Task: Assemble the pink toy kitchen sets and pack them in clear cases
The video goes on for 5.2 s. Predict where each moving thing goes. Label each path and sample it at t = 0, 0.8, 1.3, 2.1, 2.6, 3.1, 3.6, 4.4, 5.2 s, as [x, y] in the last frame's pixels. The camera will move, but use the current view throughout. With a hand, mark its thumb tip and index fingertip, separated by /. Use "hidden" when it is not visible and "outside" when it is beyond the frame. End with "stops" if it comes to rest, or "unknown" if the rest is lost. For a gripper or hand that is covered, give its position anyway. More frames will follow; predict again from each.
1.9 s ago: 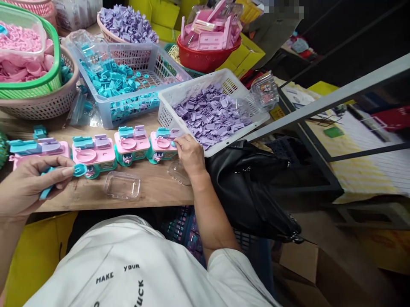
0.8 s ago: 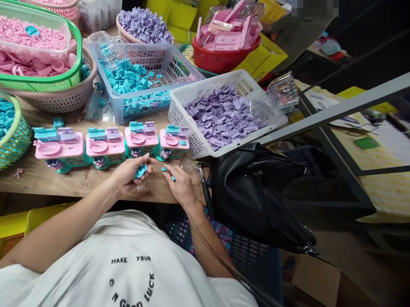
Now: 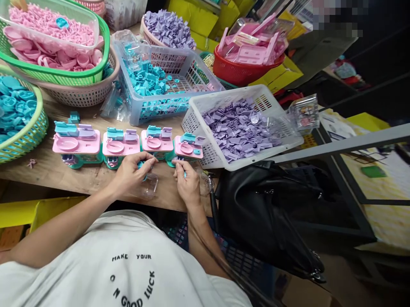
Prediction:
handful of small teal parts: [142, 166] [129, 176] [135, 176] [134, 180] [126, 175] [116, 171] [112, 174] [119, 185] [77, 177]
left hand: [155, 159]/[155, 166] [137, 156]/[142, 168] [124, 156]/[141, 161] [153, 173]/[150, 175] [143, 169]/[138, 170] [131, 160]/[129, 164] [127, 163]/[128, 166] [128, 182]/[129, 177] [70, 155]/[82, 159]
right hand: [175, 164]/[168, 163] [169, 144]/[167, 146] [164, 145]/[163, 147] [148, 167]/[141, 155] [136, 169]/[128, 156] [135, 151]/[132, 154] [130, 150]/[130, 153] [141, 157]/[126, 155] [85, 151]/[82, 152]

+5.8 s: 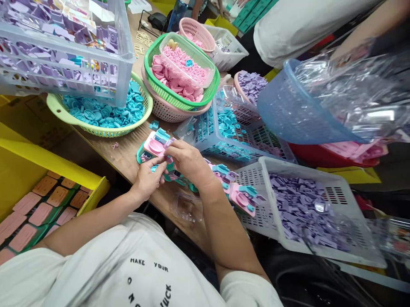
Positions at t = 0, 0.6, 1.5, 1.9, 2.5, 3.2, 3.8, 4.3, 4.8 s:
handful of small teal parts: [156, 169] [154, 173] [213, 207] hidden hidden hidden [229, 202] hidden hidden
round teal toy lid: hidden hidden [221, 217] [233, 216] [266, 202] [262, 203] [261, 206] stops
left hand: [170, 161]/[170, 159] [155, 147]/[162, 162] [234, 215]/[218, 211] [237, 212]/[236, 207] [241, 205]/[250, 199] [240, 205]/[250, 200] [239, 200]/[241, 197] [244, 189]/[241, 182] [254, 184]/[257, 177]
right hand: [169, 153]/[163, 160] [167, 157]/[158, 159] [230, 218]/[224, 216] [242, 221]/[235, 212] [273, 209]/[265, 201] [267, 210]/[258, 201] [240, 208]/[239, 201] [249, 194]/[240, 191] [252, 190]/[246, 189]

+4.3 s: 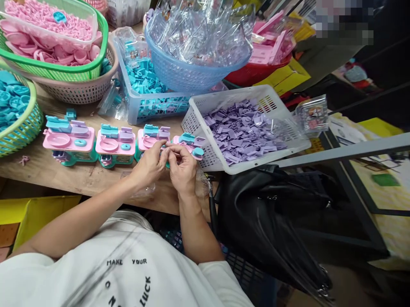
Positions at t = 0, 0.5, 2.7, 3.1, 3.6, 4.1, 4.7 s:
left hand: [167, 149]/[168, 142] [169, 141]/[174, 132] [130, 152]/[145, 149] [124, 143]/[130, 143] [122, 148]/[123, 151] [125, 156]/[127, 153] [81, 143]/[86, 142]
right hand: [169, 152]/[165, 152] [170, 148]/[170, 148] [138, 169]/[137, 172] [128, 149]/[127, 145] [129, 151]/[123, 146] [126, 160]/[119, 152] [79, 153]/[80, 141]

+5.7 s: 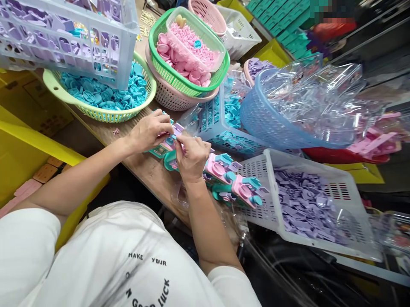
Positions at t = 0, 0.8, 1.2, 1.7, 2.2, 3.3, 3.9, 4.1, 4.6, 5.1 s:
pink and teal toy kitchen set: [168, 136] [168, 136] [171, 137] [162, 140] hidden [161, 154] [157, 158] [153, 157] stops
clear plastic case: [182, 196] [182, 196] [183, 193] [177, 180] [194, 193] [189, 201] [188, 166] [179, 158] [179, 163] [179, 164]
round teal toy lid: hidden hidden [176, 135] [169, 131] hidden [169, 142] hidden hidden hidden hidden
left hand: [170, 134]/[171, 135] [174, 142]/[168, 141] [169, 146]/[172, 101] [165, 151]/[149, 118] unknown
right hand: [175, 139]/[174, 139] [174, 140]/[172, 141] [185, 200]/[193, 181] [180, 192]/[200, 177] [191, 199]/[188, 193] [190, 219]/[196, 204] [156, 188]/[166, 142] [151, 171]/[146, 134] [156, 172]/[146, 137] [153, 176]/[146, 139]

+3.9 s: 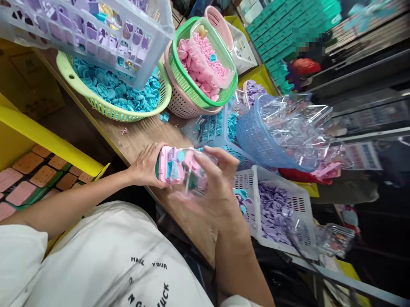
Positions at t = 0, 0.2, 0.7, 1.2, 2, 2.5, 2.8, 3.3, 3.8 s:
pink and teal toy kitchen set: [173, 166] [169, 164] [167, 164] [166, 164] [166, 165] [166, 164] [167, 161] [168, 144] [177, 150]
clear plastic case: [195, 175] [179, 161] [172, 160] [171, 161] [168, 161] [168, 161] [170, 163] [164, 142] [172, 144]
left hand: [171, 184]/[171, 149] [171, 185]/[170, 148] [171, 185]/[169, 150] [171, 186]/[169, 151] [168, 184]/[169, 150] [168, 185]/[168, 150] [163, 183]/[166, 148] [151, 167]/[159, 125] [155, 164]/[160, 123]
right hand: [171, 197]/[194, 155] [164, 178]/[167, 142] [167, 179]/[164, 144] [164, 183]/[164, 145] [165, 182]/[156, 148] [161, 182]/[157, 143] [156, 181]/[166, 144] [146, 164]/[181, 127] [155, 161]/[181, 126]

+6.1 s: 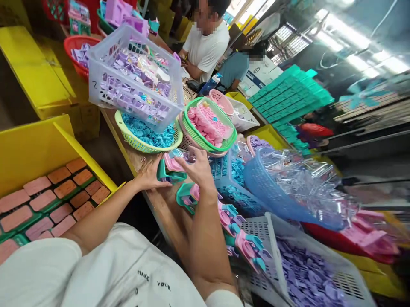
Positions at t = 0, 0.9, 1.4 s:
pink and teal toy kitchen set: [172, 168] [175, 177] [172, 160]
clear plastic case: [179, 160] [183, 174] [174, 156]
left hand: [171, 186]/[164, 153] [178, 190]/[165, 172] [175, 173]/[168, 150]
right hand: [174, 157]/[183, 148] [172, 180]/[185, 159] [164, 168]/[183, 146]

